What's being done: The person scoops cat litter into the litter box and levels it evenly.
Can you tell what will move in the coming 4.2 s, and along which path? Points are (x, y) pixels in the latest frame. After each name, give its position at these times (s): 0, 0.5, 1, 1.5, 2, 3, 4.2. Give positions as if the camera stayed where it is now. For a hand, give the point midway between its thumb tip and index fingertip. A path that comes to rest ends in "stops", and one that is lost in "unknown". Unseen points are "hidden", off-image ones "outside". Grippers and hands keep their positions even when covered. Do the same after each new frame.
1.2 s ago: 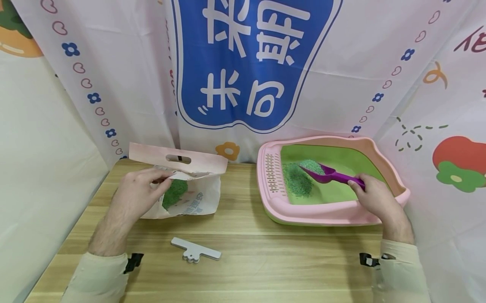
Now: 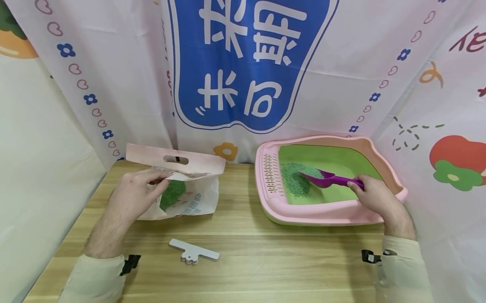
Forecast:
right hand: (344, 186) (345, 188) (345, 187) (346, 186) (349, 185) (350, 184) (349, 178)

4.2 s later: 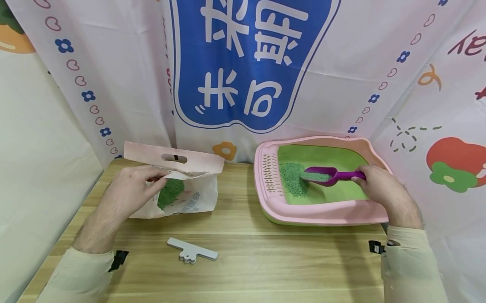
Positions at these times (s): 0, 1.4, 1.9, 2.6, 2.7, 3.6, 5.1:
purple plastic scoop: (331, 176) (332, 174) (332, 172) (327, 169) (326, 167) (311, 162) (273, 172)
right hand: (348, 178) (348, 176) (348, 175) (345, 173) (344, 173) (331, 170) (296, 175)

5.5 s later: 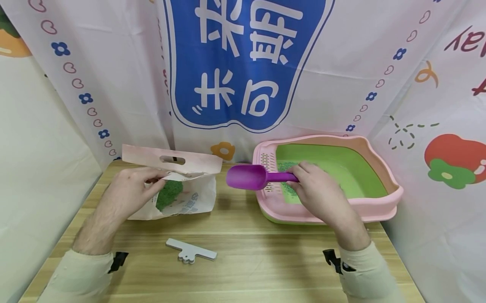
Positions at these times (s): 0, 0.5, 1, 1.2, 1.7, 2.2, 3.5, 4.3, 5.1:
purple plastic scoop: (257, 178) (244, 184) (230, 191) (224, 193) (212, 196) (203, 195) (195, 199) (186, 199) (177, 195)
right hand: (281, 178) (266, 184) (253, 190) (247, 192) (231, 195) (218, 196) (204, 197) (189, 198) (180, 197)

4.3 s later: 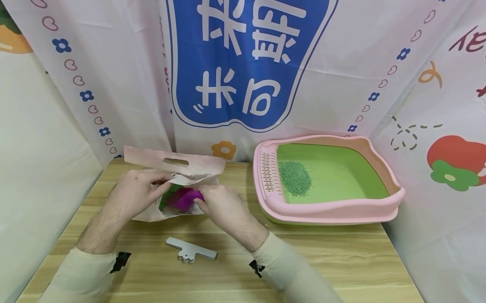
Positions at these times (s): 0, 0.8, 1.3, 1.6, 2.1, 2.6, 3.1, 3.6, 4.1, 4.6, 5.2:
purple plastic scoop: (186, 198) (177, 194) (177, 196) (178, 194) (178, 191) (176, 192) (177, 191) (178, 191) (183, 191) (190, 191) (198, 191)
left hand: (166, 182) (166, 177) (161, 176) (163, 177) (167, 179) (165, 179) (164, 175) (162, 173) stops
right hand: (190, 197) (180, 196) (181, 200) (180, 200) (180, 193) (174, 193) (179, 195) (185, 197) (192, 197) (199, 197) (210, 198)

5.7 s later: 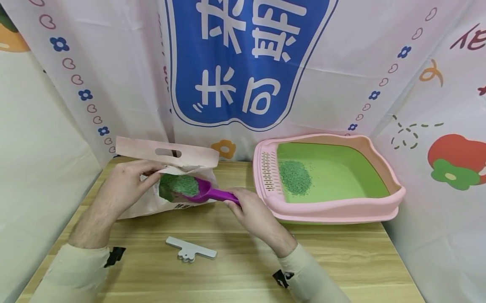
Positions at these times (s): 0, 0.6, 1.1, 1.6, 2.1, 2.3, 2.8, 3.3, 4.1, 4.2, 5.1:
purple plastic scoop: (204, 191) (211, 190) (221, 190) (228, 190) (236, 188) (240, 186) (250, 179) (264, 172) (288, 163) (291, 163) (312, 163)
right hand: (218, 198) (227, 197) (237, 197) (247, 199) (255, 198) (259, 197) (268, 188) (280, 183) (304, 176) (307, 175) (326, 175)

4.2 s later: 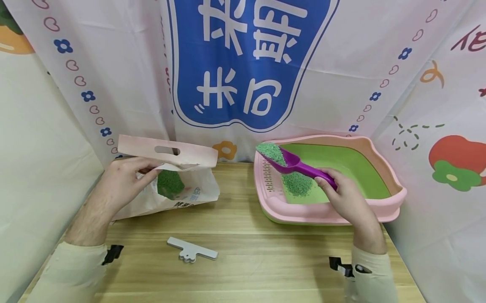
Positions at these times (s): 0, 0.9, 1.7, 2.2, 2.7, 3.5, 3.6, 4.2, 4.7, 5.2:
purple plastic scoop: (292, 163) (313, 164) (319, 167) (322, 171) (323, 174) (325, 176) stops
right hand: (308, 176) (327, 175) (332, 176) (334, 179) (335, 182) stops

